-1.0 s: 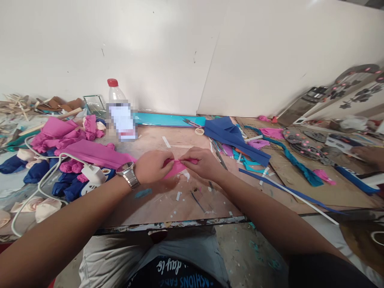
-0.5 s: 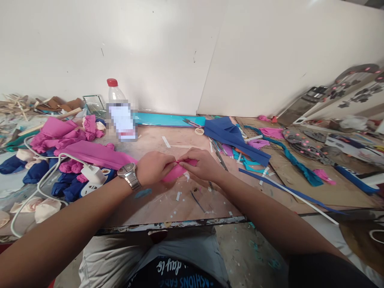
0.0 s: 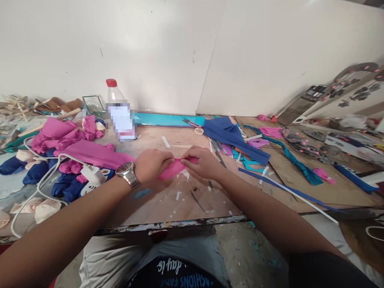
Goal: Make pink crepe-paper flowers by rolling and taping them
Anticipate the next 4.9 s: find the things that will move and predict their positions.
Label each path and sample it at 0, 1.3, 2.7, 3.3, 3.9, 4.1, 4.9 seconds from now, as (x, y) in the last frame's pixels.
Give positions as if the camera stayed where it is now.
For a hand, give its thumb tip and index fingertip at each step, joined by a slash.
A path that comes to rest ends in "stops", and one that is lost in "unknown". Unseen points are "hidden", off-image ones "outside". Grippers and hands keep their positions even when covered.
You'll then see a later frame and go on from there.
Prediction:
long pink crepe-paper strip: (172, 170) (169, 173) (166, 175) (172, 170) (173, 169) (175, 168) (177, 169)
left hand: (173, 159)/(171, 164) (168, 164)/(171, 169) (177, 162)/(172, 169) (178, 161)/(177, 166) (178, 161)/(177, 164) (179, 167)/(176, 165) (178, 162)/(177, 164)

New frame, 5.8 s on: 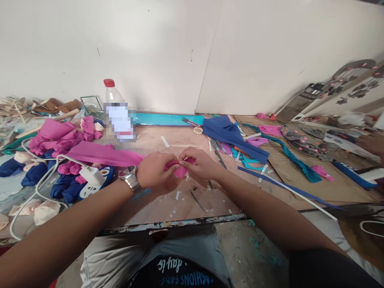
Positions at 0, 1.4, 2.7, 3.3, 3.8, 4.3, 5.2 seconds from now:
long pink crepe-paper strip: (179, 171) (176, 172) (171, 158) (162, 155) (175, 166) (173, 168) (173, 173)
left hand: (179, 165)/(176, 167) (177, 166)/(177, 169) (159, 151)/(158, 149) (147, 145)/(152, 144) (173, 162)/(171, 163) (173, 162)/(170, 166) (174, 166)/(167, 172)
right hand: (179, 163)/(180, 165) (179, 164)/(180, 166) (188, 151)/(188, 152) (187, 151)/(187, 152) (179, 160)/(178, 161) (177, 162)/(177, 162) (175, 166)/(176, 166)

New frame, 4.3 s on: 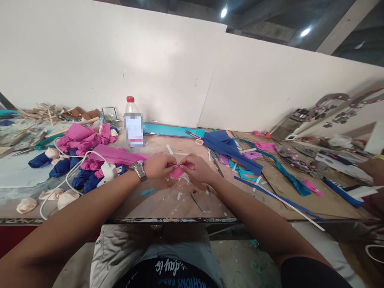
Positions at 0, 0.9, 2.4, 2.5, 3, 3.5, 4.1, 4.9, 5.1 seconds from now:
long pink crepe-paper strip: (176, 172) (177, 177) (170, 175) (170, 174) (168, 170) (169, 170) (166, 171) stops
left hand: (177, 167)/(174, 171) (178, 170)/(171, 175) (172, 168)/(173, 172) (171, 167)/(173, 171) (172, 162)/(166, 167) (172, 165)/(167, 169) (173, 161)/(169, 167) stops

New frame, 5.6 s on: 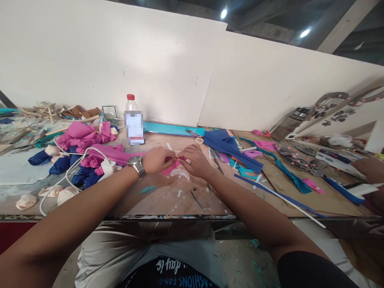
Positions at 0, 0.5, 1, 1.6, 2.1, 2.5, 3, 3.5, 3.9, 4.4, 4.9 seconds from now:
long pink crepe-paper strip: (170, 169) (176, 167) (176, 164) (175, 165) (179, 167) (178, 167) (176, 165) (176, 166) (176, 164) (177, 163) (174, 159)
left hand: (175, 159)/(170, 164) (176, 160)/(174, 162) (171, 159)/(171, 161) (175, 158)/(172, 164) (175, 162)/(173, 163) (175, 161)/(173, 162) (173, 161)/(171, 163) (175, 160)/(173, 161) (172, 158)/(173, 159) (170, 156)/(172, 155) (165, 151)/(169, 150)
right hand: (177, 160)/(177, 161) (179, 160)/(180, 162) (178, 158)/(179, 160) (178, 159)/(180, 160) (179, 160)/(181, 163) (177, 160)/(180, 162) (177, 160)/(179, 161) (178, 160)/(179, 161) (179, 159)/(181, 160) (181, 156)/(182, 158) (183, 154)/(184, 156)

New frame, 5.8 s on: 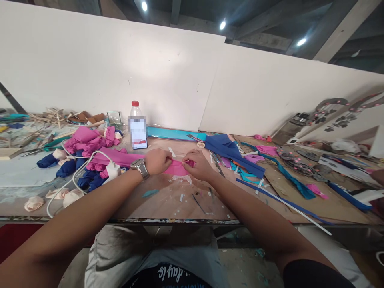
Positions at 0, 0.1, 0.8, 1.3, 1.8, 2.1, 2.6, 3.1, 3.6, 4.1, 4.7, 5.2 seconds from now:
left hand: (169, 159)/(170, 161) (168, 159)/(169, 161) (172, 166)/(172, 170) (173, 167)/(171, 172) (175, 167)/(172, 172) (175, 166)/(174, 172) (177, 166)/(175, 171) (177, 164)/(174, 171) (176, 164)/(173, 169) (172, 164)/(176, 169) (176, 161)/(172, 168) (178, 162)/(176, 167)

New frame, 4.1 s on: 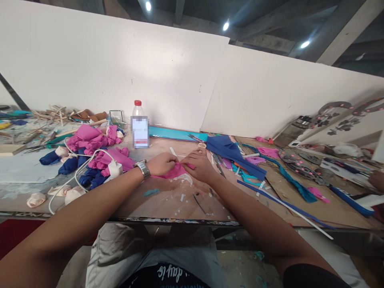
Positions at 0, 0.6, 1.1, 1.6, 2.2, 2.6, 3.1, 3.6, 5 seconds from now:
left hand: (173, 164)/(177, 169) (178, 161)/(173, 168) (180, 162)/(177, 167) (180, 162)/(177, 167) (180, 163)/(177, 167) (180, 164)/(178, 166) (182, 163)/(180, 165) (180, 165)/(179, 165) (177, 165)/(175, 169)

